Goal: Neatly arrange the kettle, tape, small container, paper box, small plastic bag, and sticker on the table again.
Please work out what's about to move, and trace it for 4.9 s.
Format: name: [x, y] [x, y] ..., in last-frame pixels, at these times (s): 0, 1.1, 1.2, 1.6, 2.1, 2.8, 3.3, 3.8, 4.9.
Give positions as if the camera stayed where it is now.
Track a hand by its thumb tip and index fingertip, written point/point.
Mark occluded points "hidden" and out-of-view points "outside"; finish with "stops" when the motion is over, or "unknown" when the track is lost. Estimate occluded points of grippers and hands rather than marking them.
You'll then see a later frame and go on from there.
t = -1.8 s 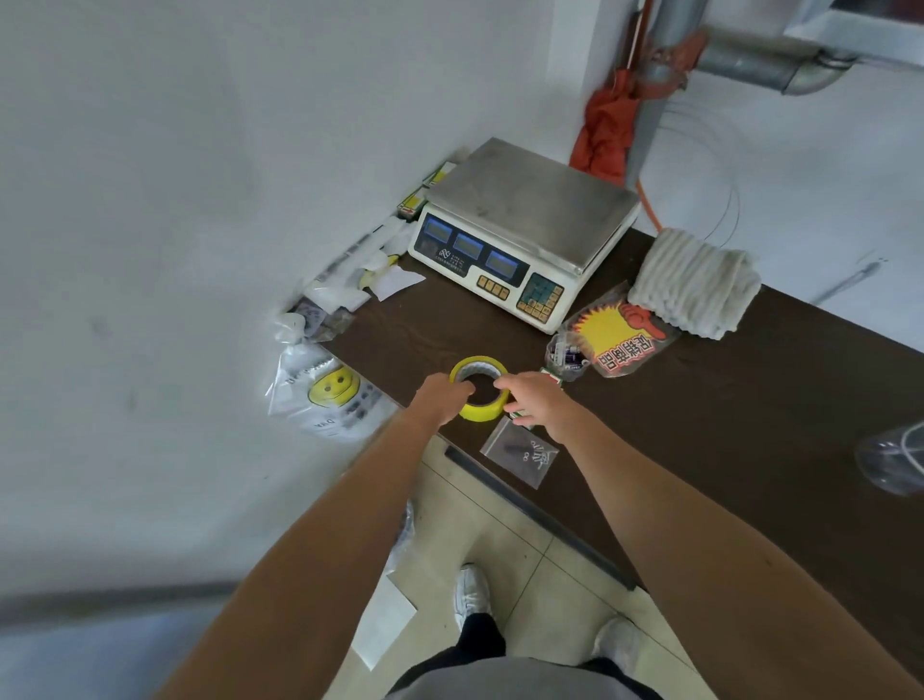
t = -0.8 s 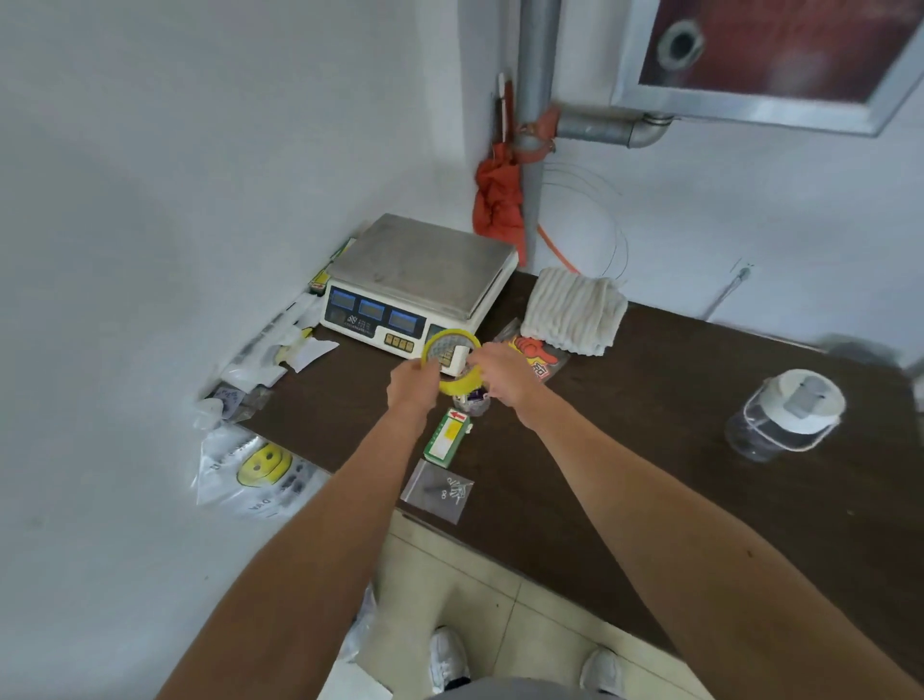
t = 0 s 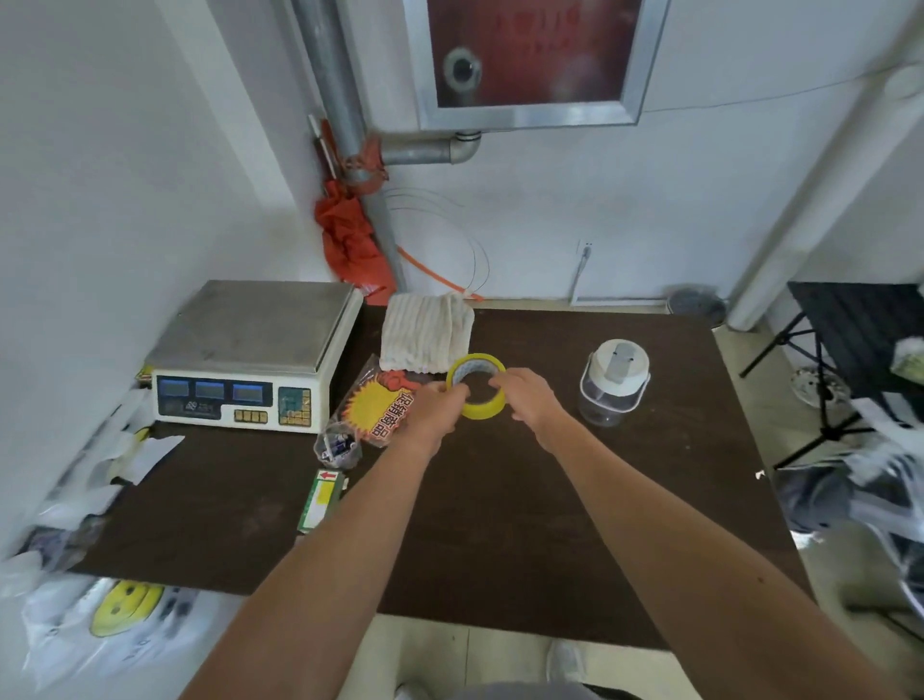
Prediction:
yellow tape roll: [478, 385] [523, 404] stops
left hand: [467, 390]/[471, 395] [525, 408]/[512, 405] [525, 407]/[512, 405] [529, 408]/[520, 407] [531, 417]/[495, 404] [401, 433]/[402, 439] [315, 444]/[326, 445] [309, 443]/[309, 438] [317, 443]/[327, 441]
right hand: [492, 379]/[496, 379] [538, 403]/[536, 410] [540, 405]/[539, 412] [543, 406]/[541, 415] [536, 413]/[539, 416] [492, 429]/[517, 418] [414, 455]/[421, 459] [372, 456]/[379, 462] [339, 437]/[345, 447]

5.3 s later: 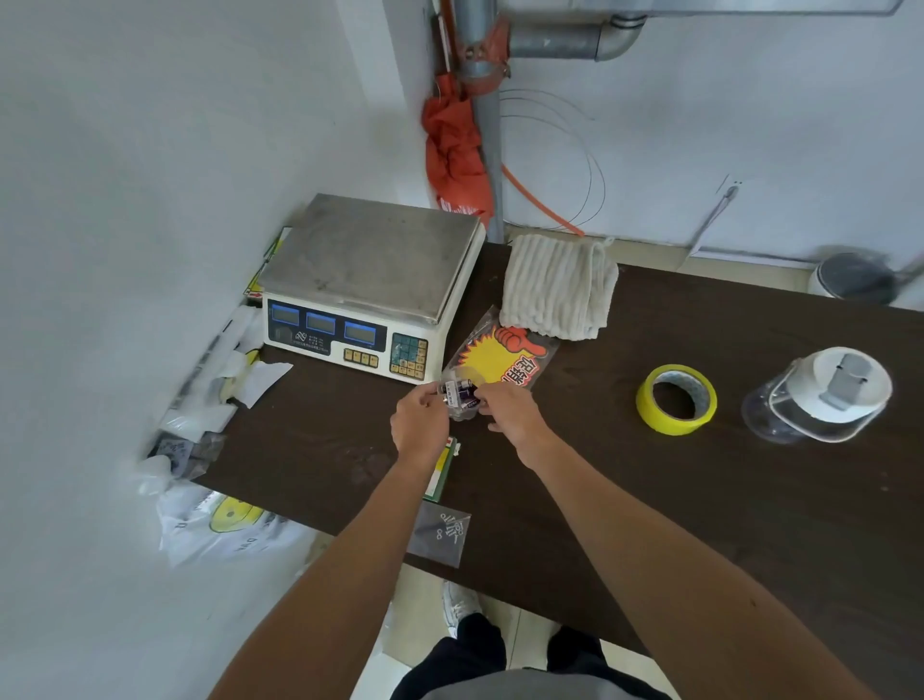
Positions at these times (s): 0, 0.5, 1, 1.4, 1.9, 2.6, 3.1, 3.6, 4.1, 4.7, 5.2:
small clear faceted container: [461, 394] [535, 386] [588, 391] stops
green and white paper box: [440, 469] [440, 469] [440, 469] [440, 469] [440, 469] [440, 469] [434, 466] [433, 467] [430, 468] [458, 420] [519, 422]
left hand: [435, 399]/[441, 385] [516, 387]/[515, 380] [577, 394]/[574, 392] [580, 400]/[574, 392] [526, 384]/[531, 384] [428, 426]/[424, 414] [429, 493]/[405, 471] [427, 490]/[409, 475] [425, 499]/[413, 478] [437, 438]/[437, 430] [499, 427]/[493, 418]
right hand: [478, 392]/[476, 407] [562, 390]/[553, 389] [613, 395]/[607, 393] [616, 398]/[609, 406] [592, 415]/[592, 424] [484, 439]/[486, 446] [437, 443]/[449, 434] [432, 438]/[446, 443] [432, 445]/[441, 436] [476, 402]/[476, 405] [543, 420]/[539, 425]

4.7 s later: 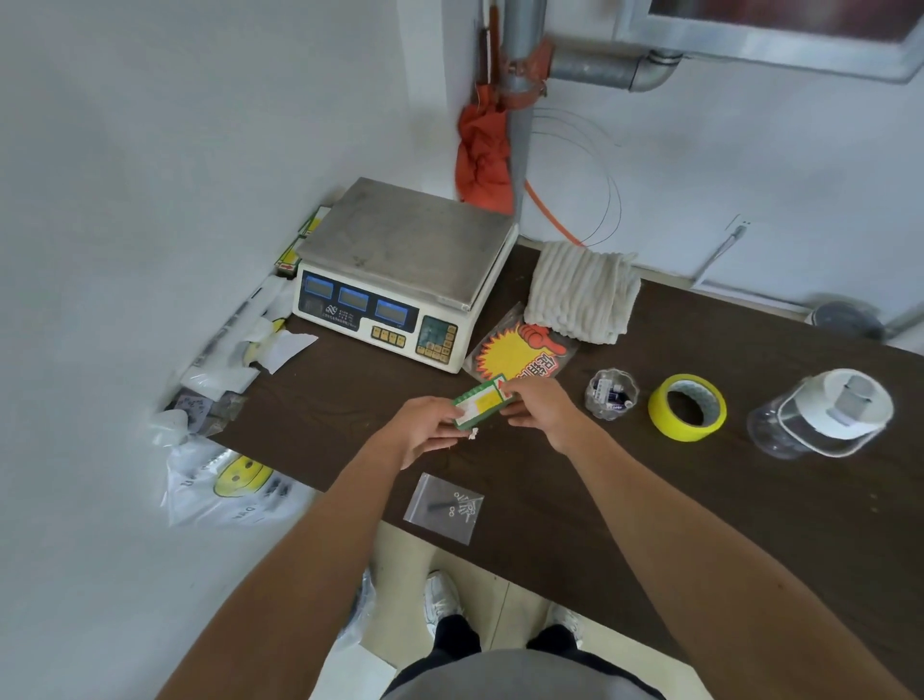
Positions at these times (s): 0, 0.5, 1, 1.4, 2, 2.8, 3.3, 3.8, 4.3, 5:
green and white paper box: [482, 403] [541, 412] [585, 458] stops
small clear zip bag of screws: [443, 508] [443, 508] [443, 508] [443, 508] [443, 508] [443, 508] [427, 504] [455, 458] [527, 435] [663, 435]
left hand: [462, 417]/[461, 411] [522, 414]/[515, 405] [566, 456]/[556, 441] [564, 456]/[555, 439] [519, 435]/[513, 421] [432, 456]/[426, 457] [414, 480]/[414, 481] [448, 440]/[454, 434] [538, 415]/[539, 413] [635, 462]/[637, 472]
right hand: [503, 387]/[501, 391] [565, 411]/[559, 417] [615, 459]/[615, 473] [611, 466]/[619, 489] [603, 462]/[625, 473] [488, 475]/[496, 484] [452, 488]/[460, 495] [484, 469]/[484, 466] [548, 450]/[543, 456] [673, 465]/[659, 467]

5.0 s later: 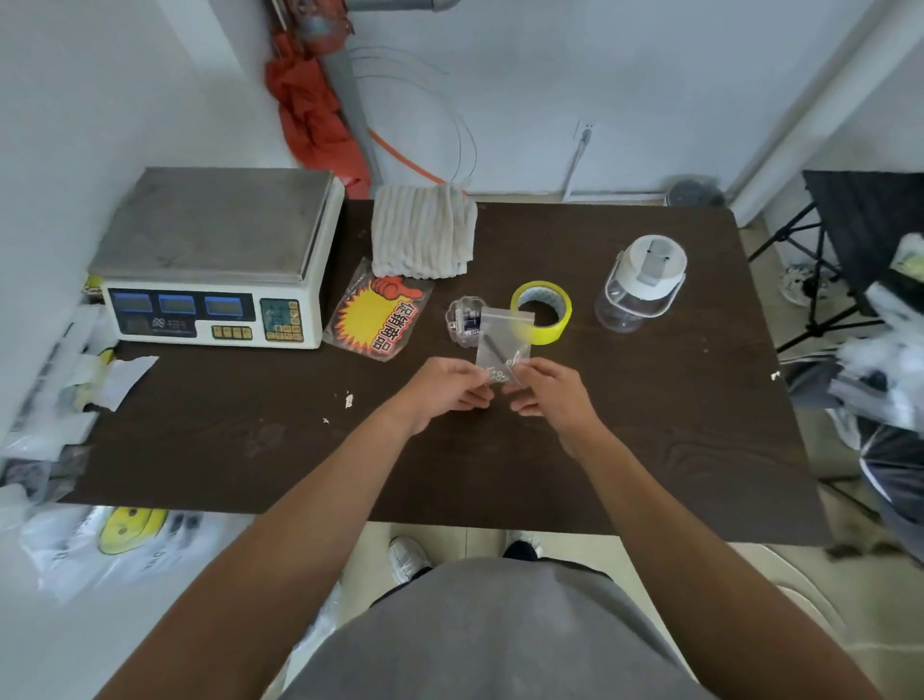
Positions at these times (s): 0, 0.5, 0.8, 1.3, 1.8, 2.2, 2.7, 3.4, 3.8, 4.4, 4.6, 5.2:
small clear zip bag of screws: [504, 345] [552, 367] [555, 374] [545, 381] stops
yellow and red promotional sticker pack: [377, 313] [377, 313] [377, 313] [377, 313] [377, 313] [377, 313] [377, 313] [379, 315] [370, 325] [362, 329] [359, 329] [400, 325]
left hand: [486, 378]/[492, 386] [526, 394]/[531, 398] [534, 400]/[532, 396] [521, 388]/[525, 394] [455, 356]/[464, 360] [382, 342]/[386, 347] [376, 379]/[370, 347] [366, 378]/[364, 352] [364, 389]/[361, 360] [345, 383]/[347, 367] [331, 375]/[339, 362] [369, 334]/[369, 335]
right hand: [518, 369]/[507, 375] [563, 396]/[557, 394] [567, 402]/[558, 399] [563, 393]/[570, 401] [546, 373]/[549, 383] [468, 321]/[467, 332] [384, 337]/[389, 346] [384, 346]/[383, 354] [381, 349]/[379, 353] [364, 364]/[361, 372] [368, 360]/[362, 363] [436, 307]/[434, 320]

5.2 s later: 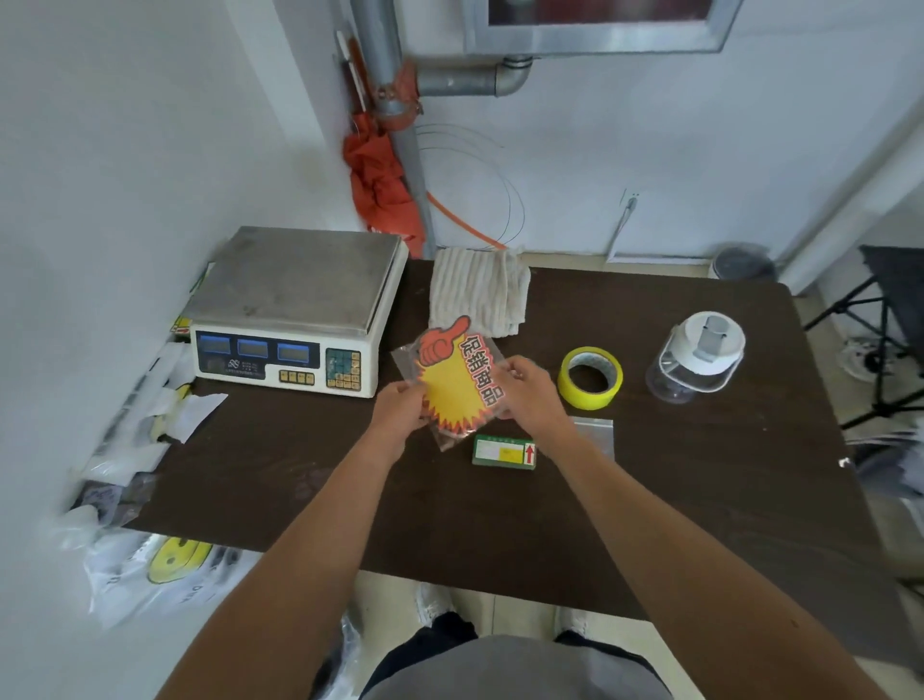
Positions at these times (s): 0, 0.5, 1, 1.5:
yellow and red promotional sticker pack: [455, 381] [538, 379] [636, 421] [698, 461]
left hand: [427, 389]/[426, 390] [510, 365]/[511, 367] [603, 427]/[594, 428] [657, 476]/[654, 483]
right hand: [495, 369]/[492, 381] [595, 373]/[584, 379] [676, 464]/[666, 451] [768, 481]/[759, 470]

